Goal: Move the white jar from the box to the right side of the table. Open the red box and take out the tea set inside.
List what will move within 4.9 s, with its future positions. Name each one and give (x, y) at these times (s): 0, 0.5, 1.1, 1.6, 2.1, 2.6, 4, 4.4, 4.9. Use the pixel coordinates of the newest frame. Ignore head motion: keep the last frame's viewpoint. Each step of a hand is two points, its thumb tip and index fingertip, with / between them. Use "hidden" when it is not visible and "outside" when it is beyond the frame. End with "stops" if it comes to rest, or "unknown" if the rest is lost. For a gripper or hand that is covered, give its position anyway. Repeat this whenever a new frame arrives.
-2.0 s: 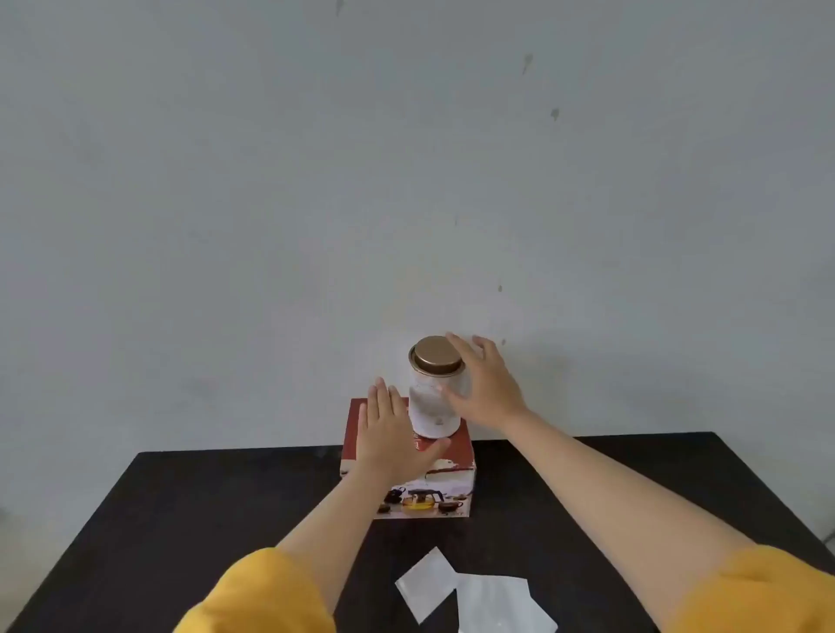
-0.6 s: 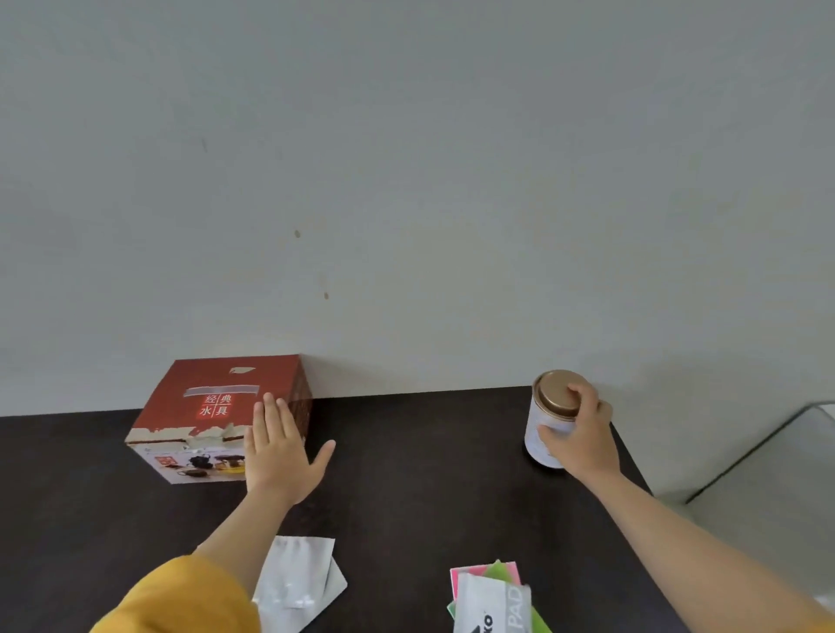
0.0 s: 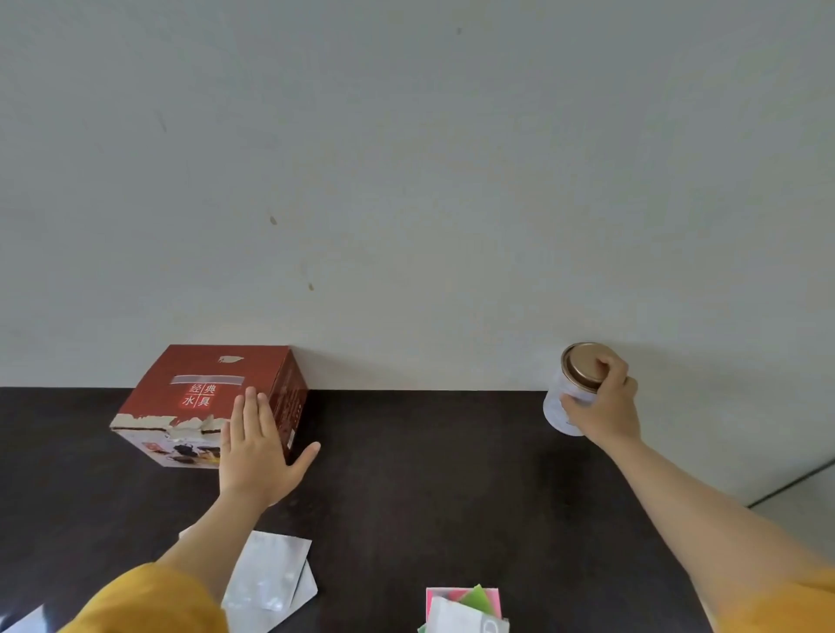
red cardboard box: (211, 405) (211, 405) (211, 405) (211, 405) (204, 409) (208, 409) (164, 466) (163, 464) (148, 470)
left hand: (318, 441)/(262, 401) (319, 444)/(262, 396) (215, 427)/(197, 390) (179, 454)/(152, 389) (172, 437)/(155, 390) (185, 437)/(137, 397) (125, 423)/(123, 385) (122, 416)/(134, 387) (111, 414)/(132, 390)
right hand: (564, 400)/(599, 362) (543, 413)/(586, 376) (263, 444)/(285, 406) (191, 460)/(210, 427) (189, 474)/(203, 430) (207, 441)/(246, 400) (168, 426)/(229, 382) (123, 477)/(149, 448) (90, 498)/(116, 465)

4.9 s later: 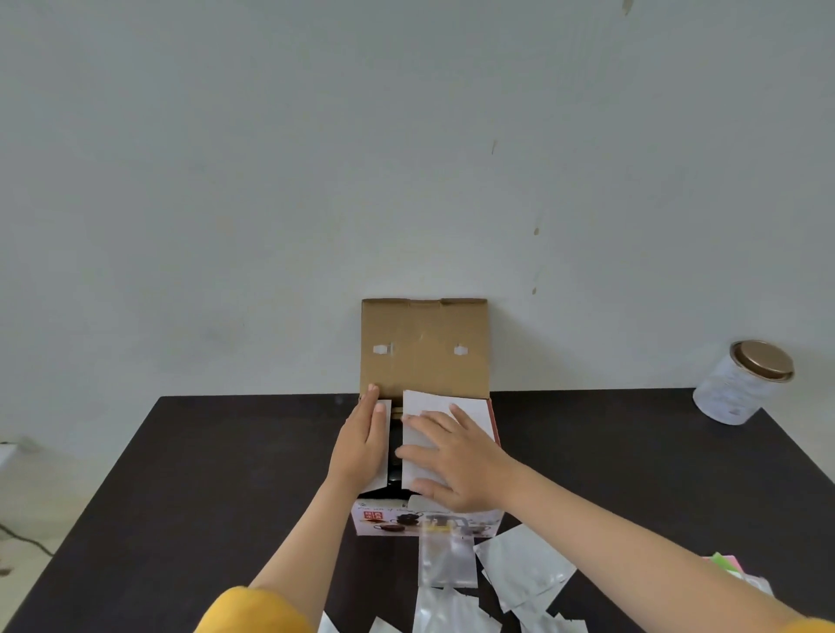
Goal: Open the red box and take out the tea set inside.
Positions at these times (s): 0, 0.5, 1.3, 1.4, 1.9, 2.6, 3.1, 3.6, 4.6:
single round wooden coaster: hidden (465, 454) (465, 454) (465, 454) (465, 454) (466, 451) (463, 451) (556, 440) (647, 406)
left hand: (380, 405)/(376, 385) (381, 405)/(377, 384) (385, 406)/(378, 385) (387, 406)/(378, 385) (401, 421)/(378, 384) (353, 409)/(356, 378) (396, 434)/(347, 411) (509, 463)/(419, 426) (516, 470)/(423, 430)
right hand: (410, 477)/(401, 451) (478, 417)/(491, 408) (509, 436)/(540, 407) (510, 439)/(542, 411) (452, 453)/(491, 407) (433, 483)/(475, 410) (437, 481)/(457, 426) (524, 457)/(559, 412) (614, 422)/(631, 397)

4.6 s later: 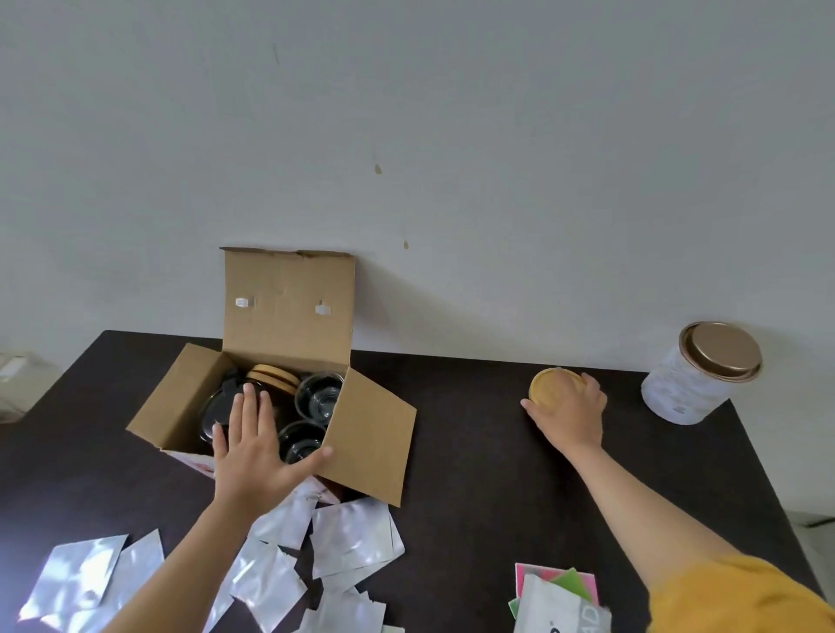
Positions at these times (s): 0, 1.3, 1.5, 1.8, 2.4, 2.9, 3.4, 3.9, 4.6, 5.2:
glass cup with black handle: (320, 397) (314, 396) (310, 395) (308, 358) (588, 421) (615, 400) (608, 374) (615, 377) stops
glass cup with black handle: (301, 441) (301, 441) (301, 441) (301, 441) (301, 441) (301, 441) (301, 441) (301, 441) (299, 452) (288, 405)
left hand: (330, 446)/(266, 392) (324, 448)/(262, 389) (322, 449)/(261, 390) (322, 449)/(258, 389) (328, 449)/(264, 391) (329, 448)/(266, 391) (330, 447)/(267, 393) (330, 448)/(267, 390) (308, 459)/(225, 427) (312, 458)/(225, 428)
right hand: (523, 403)/(557, 377) (287, 404)/(321, 364) (281, 403)/(315, 367) (279, 375)/(323, 338) (570, 446)/(593, 405) (600, 409)/(623, 390) (611, 389)/(617, 353) (545, 381)/(565, 364) (274, 453)/(297, 430) (268, 411)/(295, 388)

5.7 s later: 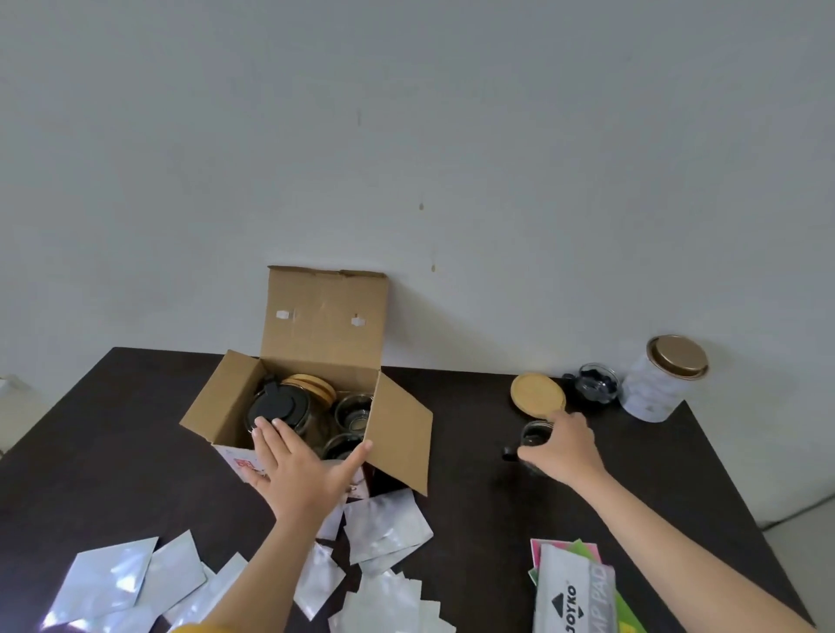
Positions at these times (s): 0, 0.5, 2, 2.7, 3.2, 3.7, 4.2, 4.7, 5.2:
glass cup with black handle: (536, 442) (603, 446) (607, 420) stops
glass cup with black handle: (354, 412) (354, 412) (354, 412) (351, 420) (352, 420) (395, 386) (598, 493) (616, 470) (611, 459)
right hand: (519, 451)/(546, 422) (586, 447)/(616, 431) (320, 383)/(342, 384) (334, 418)/(349, 409) (331, 423)/(347, 391) (371, 398)/(395, 368) (581, 515)/(606, 489) (610, 498)/(638, 448) (579, 477)/(618, 422)

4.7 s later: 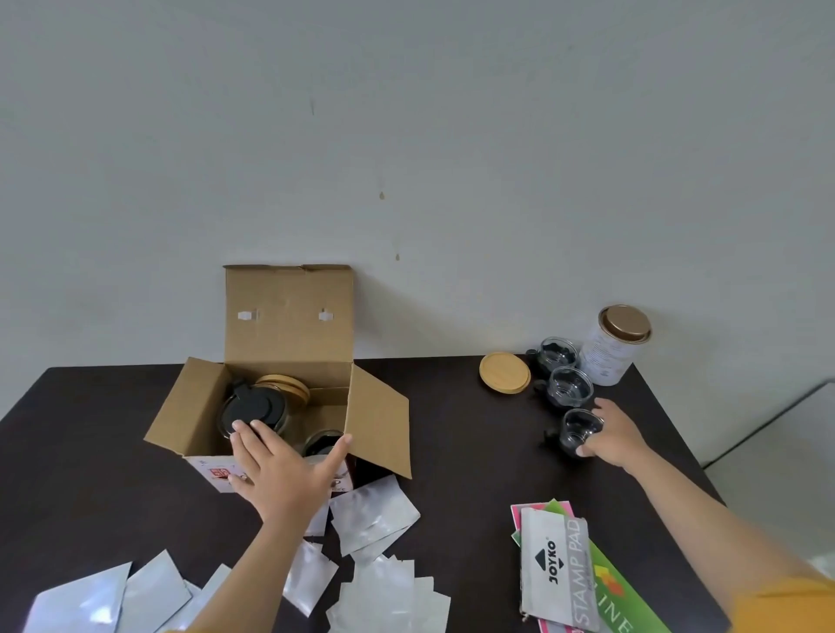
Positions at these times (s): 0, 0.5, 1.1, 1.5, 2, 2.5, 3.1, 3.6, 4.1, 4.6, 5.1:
glass cup with black handle: (324, 444) (324, 444) (324, 444) (323, 444) (320, 413) (425, 376) (646, 390) (627, 410) stops
left hand: (347, 436)/(262, 423) (349, 436)/(264, 423) (348, 435)/(255, 419) (344, 432)/(258, 421) (346, 434)/(262, 425) (344, 434)/(254, 423) (349, 435)/(255, 422) (356, 437)/(259, 421) (352, 436)/(258, 421) (354, 435)/(261, 421) (301, 442)/(253, 410)
right hand: (577, 457)/(597, 409) (549, 442)/(579, 388) (285, 415)/(299, 400) (328, 421)/(325, 423) (325, 388)/(320, 394) (437, 342)/(423, 346) (678, 383)/(651, 368) (647, 405)/(627, 394) (643, 382)/(630, 376) (545, 371)/(541, 367) (297, 376)/(300, 378)

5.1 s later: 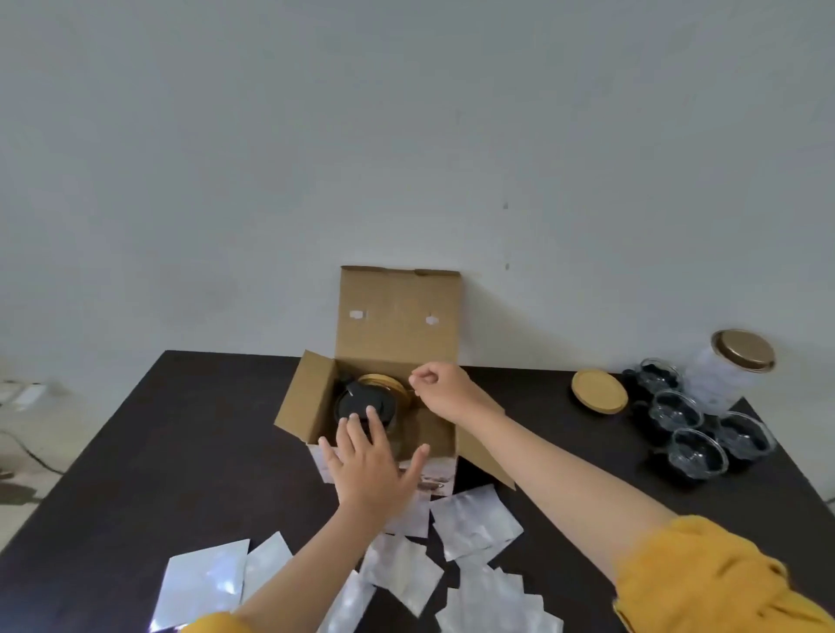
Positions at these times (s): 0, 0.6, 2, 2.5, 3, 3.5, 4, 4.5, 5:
stack of round wooden coasters: (385, 386) (378, 383) (549, 424) (542, 421) (545, 437) (548, 408) (547, 427) (543, 437) (546, 445)
left hand: (424, 441)/(366, 405) (409, 449)/(369, 428) (407, 439)/(362, 429) stops
right hand: (410, 376)/(409, 378) (369, 368)/(406, 391) (528, 435)/(563, 424) (513, 439)/(565, 390) (529, 459)/(528, 407) (519, 416)/(562, 390) (519, 431)/(569, 415) (513, 454)/(573, 422) (527, 475)/(565, 422)

